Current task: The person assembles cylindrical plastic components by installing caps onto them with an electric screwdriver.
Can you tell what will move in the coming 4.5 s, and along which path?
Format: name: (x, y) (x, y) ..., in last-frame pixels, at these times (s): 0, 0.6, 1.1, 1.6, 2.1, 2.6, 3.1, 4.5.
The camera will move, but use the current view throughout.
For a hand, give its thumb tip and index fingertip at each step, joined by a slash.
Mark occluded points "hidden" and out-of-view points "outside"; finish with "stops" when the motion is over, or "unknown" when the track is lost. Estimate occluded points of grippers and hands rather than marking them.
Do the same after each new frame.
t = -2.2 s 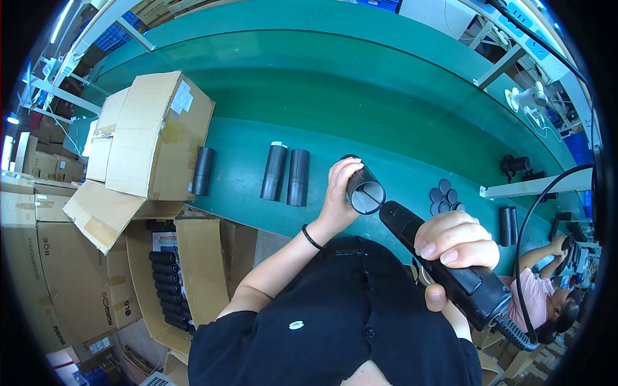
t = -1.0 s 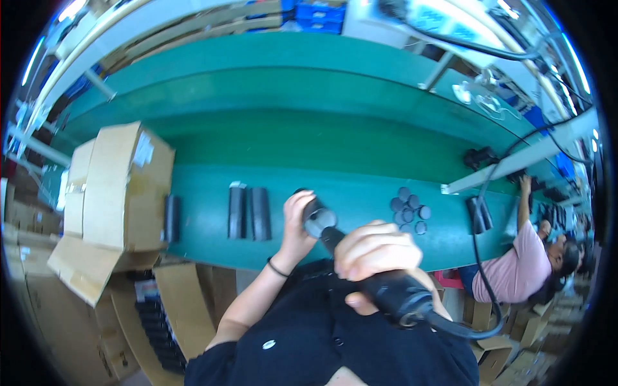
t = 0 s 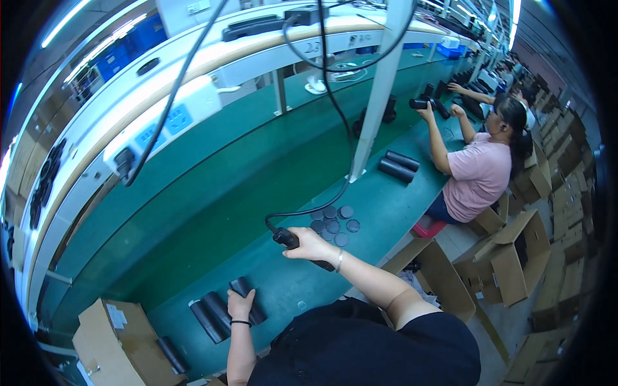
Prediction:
black electric screwdriver: (301, 247) (300, 235) (307, 232) (321, 236) stops
left hand: (254, 292)/(231, 292) (249, 301)/(226, 289) (250, 334)/(236, 326) outside outside outside outside outside
right hand: (286, 253)/(286, 241) (297, 246)/(300, 229) (308, 250)/(309, 221) (261, 300)/(254, 298) (242, 382)/(241, 384) outside outside outside

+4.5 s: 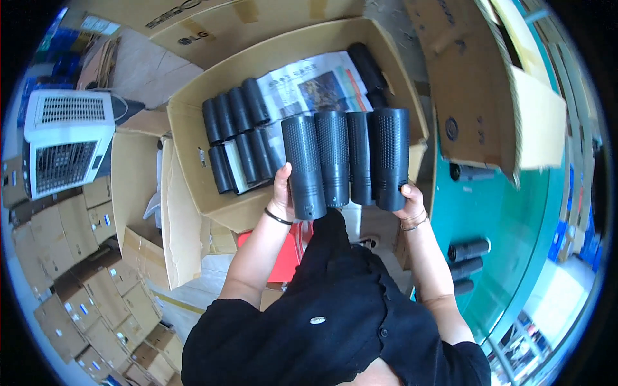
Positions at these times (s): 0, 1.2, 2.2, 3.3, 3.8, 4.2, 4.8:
black plastic tube: (303, 167) (467, 284) (492, 249) (480, 251) (481, 273) (491, 300) (488, 300)
black plastic tube: (333, 159) (477, 309) (502, 282) (472, 323) (466, 338) stops
pair of black plastic tubes: (379, 158) (464, 321) hidden (450, 356) stops
left hand: (284, 163)/(314, 157) (479, 288)/(470, 293) (505, 255)/(496, 260) (484, 263)/(487, 250) (480, 282)/(493, 268) (474, 313)/(484, 310) (367, 370)/(367, 369)
right hand: (400, 186)/(378, 167) (454, 339)/(463, 316) (459, 319)/(463, 331) (460, 316)/(468, 321) (400, 332)/(404, 329) (297, 302)/(295, 301) (298, 314)/(298, 313)

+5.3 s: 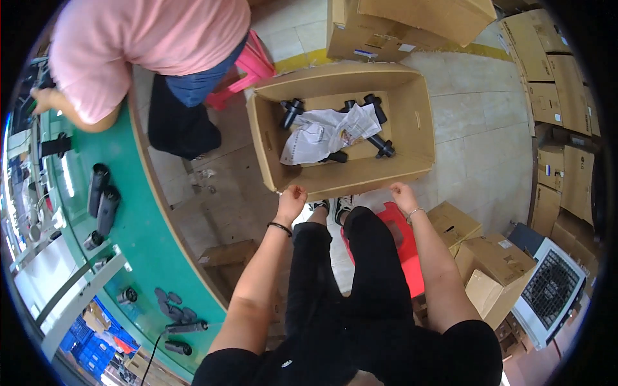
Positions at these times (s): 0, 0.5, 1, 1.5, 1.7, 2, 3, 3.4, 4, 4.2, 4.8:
black flanged plastic cylinder: (336, 156) (336, 156) (330, 163) (326, 134) (301, 128) (301, 121) (324, 140) (319, 140) (321, 145) (312, 167) outside
black flanged plastic cylinder: (292, 113) (292, 113) (292, 113) (292, 113) (292, 113) (293, 105) (305, 127) (301, 129) (316, 112) (302, 123) outside
black flanged plastic cylinder: (381, 146) (381, 146) (386, 147) (398, 117) (399, 111) (398, 105) (383, 102) (380, 110) (439, 121) (445, 155) (401, 239)
black flanged plastic cylinder: (376, 107) (376, 107) (376, 107) (376, 107) (376, 107) (372, 102) (366, 130) (350, 129) (404, 125) (409, 147) (337, 254)
black flanged plastic cylinder: (350, 106) (350, 106) (350, 106) (350, 106) (350, 106) (350, 106) (350, 106) (346, 109) (403, 98) (405, 120) (296, 250)
left hand: (305, 191)/(304, 191) (341, 177)/(341, 175) (343, 166)/(343, 161) (333, 128)/(329, 124) (305, 113)/(298, 111) (300, 106)/(295, 106) (330, 134)/(319, 125) (325, 138)/(314, 128) (341, 156)/(342, 132) (342, 177)/(340, 144) (283, 373)/(251, 373)
right hand: (393, 191)/(391, 188) (390, 156)/(390, 156) (375, 150)/(378, 138) (387, 98)/(394, 99) (378, 107)/(381, 104) (379, 107)/(380, 107) (370, 123)/(353, 113) (360, 121)/(354, 113) (421, 119)/(418, 107) (426, 141)/(426, 129) (341, 229)/(324, 224)

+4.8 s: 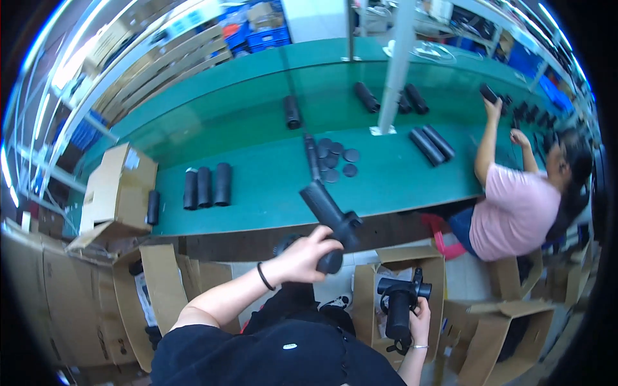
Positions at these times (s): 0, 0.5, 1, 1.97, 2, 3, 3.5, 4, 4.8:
black flanged plastic cylinder: (309, 256) (202, 160) (234, 140) (207, 130) (209, 129) (181, 115) stops
black flanged plastic cylinder: (331, 214) (191, 125) (231, 110) (204, 103) stops
black flanged plastic cylinder: (402, 343) (307, 242) (261, 219) (257, 187) (256, 186) (221, 169) (236, 174) (198, 163) (206, 148)
black flanged plastic cylinder: (398, 311) (309, 204) (261, 185) (260, 166) (262, 163) (238, 157) (243, 157) (174, 147) (163, 141)
black flanged plastic cylinder: (405, 289) (276, 176) (235, 157) (230, 151) (230, 149) (174, 151) (178, 135) (175, 121) (175, 121)
left hand: (322, 272)/(340, 247) (220, 165)/(226, 149) (249, 146)/(254, 138) (214, 126)/(202, 120) (213, 126)/(198, 120) (181, 156)/(176, 155) (184, 127)/(173, 118) (175, 149)/(171, 136) (168, 136)/(159, 128)
right hand: (407, 311)/(412, 303) (323, 192)/(321, 186) (270, 181)/(278, 173) (268, 159)/(264, 160) (269, 156)/(263, 157) (232, 150)/(231, 148) (242, 160)/(243, 156) (207, 156)/(211, 155) (224, 126)/(221, 135)

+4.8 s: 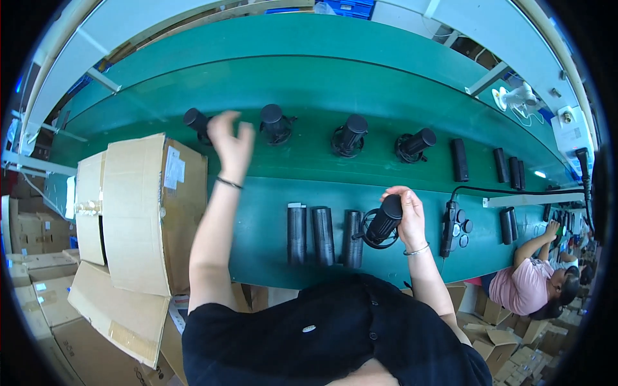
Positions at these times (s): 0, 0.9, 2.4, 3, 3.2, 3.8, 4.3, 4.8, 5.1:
black plastic tube: (352, 238) (352, 238) (352, 238) (371, 242) (388, 253) (398, 267) (364, 253) (357, 249) (357, 249)
black plastic tube: (215, 242) (215, 242) (215, 242) (215, 242) (215, 242) (215, 242) (215, 242) (213, 231) (265, 238)
black flanged plastic cylinder: (382, 222) (158, 89) (237, 169) stops
left hand: (251, 132)/(235, 112) (177, 81)/(154, 76) (258, 231)/(245, 219) (371, 268)/(364, 239) (379, 268)/(375, 243) (379, 265)/(377, 246) (241, 227)/(228, 221) (218, 230)/(202, 219) (262, 227)/(248, 208)
right hand: (408, 190)/(389, 192) (344, 202)/(337, 205) (416, 228)/(418, 221) (373, 224)/(382, 198) (394, 220)/(391, 200) (393, 215)/(387, 203) (355, 216)/(370, 205) (433, 221)/(447, 211) (444, 227)/(457, 216)

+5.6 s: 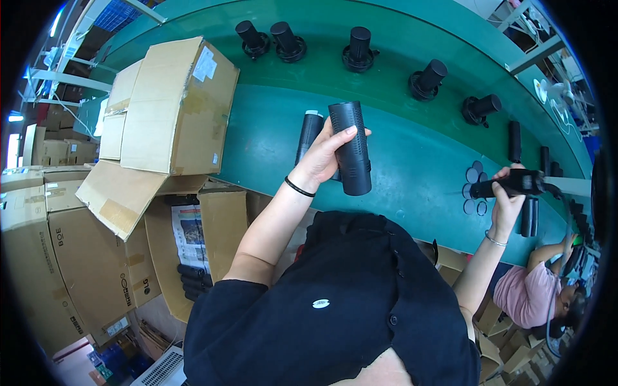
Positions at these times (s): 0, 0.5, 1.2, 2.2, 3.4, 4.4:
black electric screwdriver: (509, 184) (551, 211) (516, 252) (504, 247) (518, 222) (513, 214)
black plastic tube: (351, 148) (380, 157) (398, 175) (401, 176) (404, 179) (402, 181)
left hand: (354, 126)/(356, 118) (389, 172)/(380, 134) (394, 182)/(399, 155) (400, 188)/(403, 157) (398, 197)/(406, 163) (398, 197)/(406, 165)
right hand: (496, 185)/(511, 167) (573, 242)/(588, 207) (501, 301)/(544, 243) (460, 287)/(501, 232) (462, 235)/(495, 201) (449, 224)/(481, 191)

